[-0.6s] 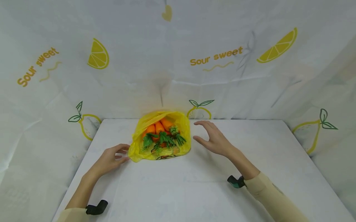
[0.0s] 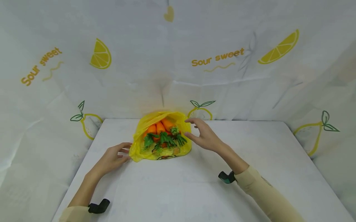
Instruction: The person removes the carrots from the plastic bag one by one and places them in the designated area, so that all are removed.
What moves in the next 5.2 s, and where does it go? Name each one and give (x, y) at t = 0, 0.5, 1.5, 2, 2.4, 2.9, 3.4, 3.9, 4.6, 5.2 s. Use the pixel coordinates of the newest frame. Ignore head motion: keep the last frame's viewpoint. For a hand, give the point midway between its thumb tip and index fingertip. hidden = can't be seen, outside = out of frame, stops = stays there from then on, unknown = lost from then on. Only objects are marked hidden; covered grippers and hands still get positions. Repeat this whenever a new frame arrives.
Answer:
orange carrot with short pale green top: (168, 125) (168, 125) (168, 125) (168, 124) (168, 124) (169, 124) (171, 126) (173, 128) (181, 127) (190, 125)
right hand: (189, 128) (183, 127) (171, 124) (171, 126) (171, 127) (173, 126) (177, 127) (180, 129) (190, 130) (199, 128)

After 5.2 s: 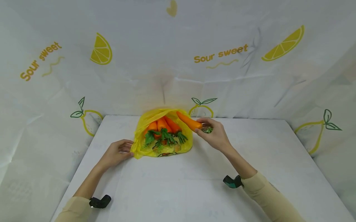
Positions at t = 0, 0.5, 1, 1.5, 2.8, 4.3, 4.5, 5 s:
orange carrot with short pale green top: (191, 123) (199, 123) (206, 126) (208, 126) (208, 129) (203, 129) stops
right hand: (201, 126) (208, 127) (216, 129) (218, 130) (216, 134) (212, 128) (210, 127) (204, 128)

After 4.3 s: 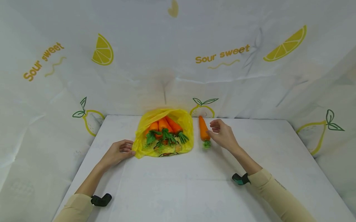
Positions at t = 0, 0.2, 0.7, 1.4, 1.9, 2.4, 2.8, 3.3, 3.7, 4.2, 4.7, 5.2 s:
dark orange carrot with green stalks: (175, 126) (175, 126) (175, 126) (175, 126) (175, 126) (175, 126) (174, 126) (174, 126) (174, 126) (175, 126) (178, 125) (182, 129)
right hand: (214, 128) (211, 128) (205, 128) (194, 129) (186, 130) (182, 130) (182, 130) (182, 130) (181, 130) (182, 130) (186, 130) (192, 135)

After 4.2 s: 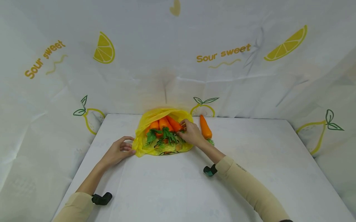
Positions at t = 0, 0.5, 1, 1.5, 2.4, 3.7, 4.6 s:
dark orange carrot with green stalks: (175, 125) (179, 124) (183, 128) (188, 129) (206, 124) (218, 127) (216, 130)
right hand: (183, 129) (187, 129) (192, 134) (199, 135) (217, 132) (227, 132) (225, 135)

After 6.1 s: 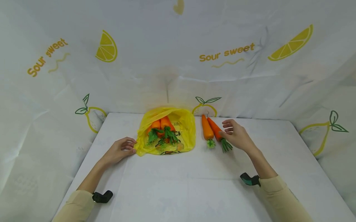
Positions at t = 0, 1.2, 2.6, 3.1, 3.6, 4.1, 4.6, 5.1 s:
right hand: (226, 129) (209, 122) (177, 123) (170, 121) (167, 122) (167, 124) (168, 124) (171, 122)

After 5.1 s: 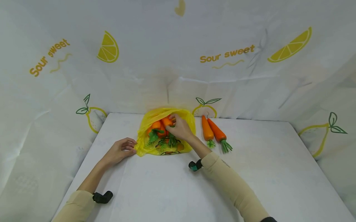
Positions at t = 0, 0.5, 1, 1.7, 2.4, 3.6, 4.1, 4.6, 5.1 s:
orange carrot with broad green leaves: (167, 122) (171, 122) (175, 125) (184, 126) (202, 120) (227, 125) (228, 126) (227, 129) (225, 129)
right hand: (171, 123) (177, 124) (182, 127) (193, 129) (211, 124) (235, 127) (237, 130) (235, 132) (234, 134)

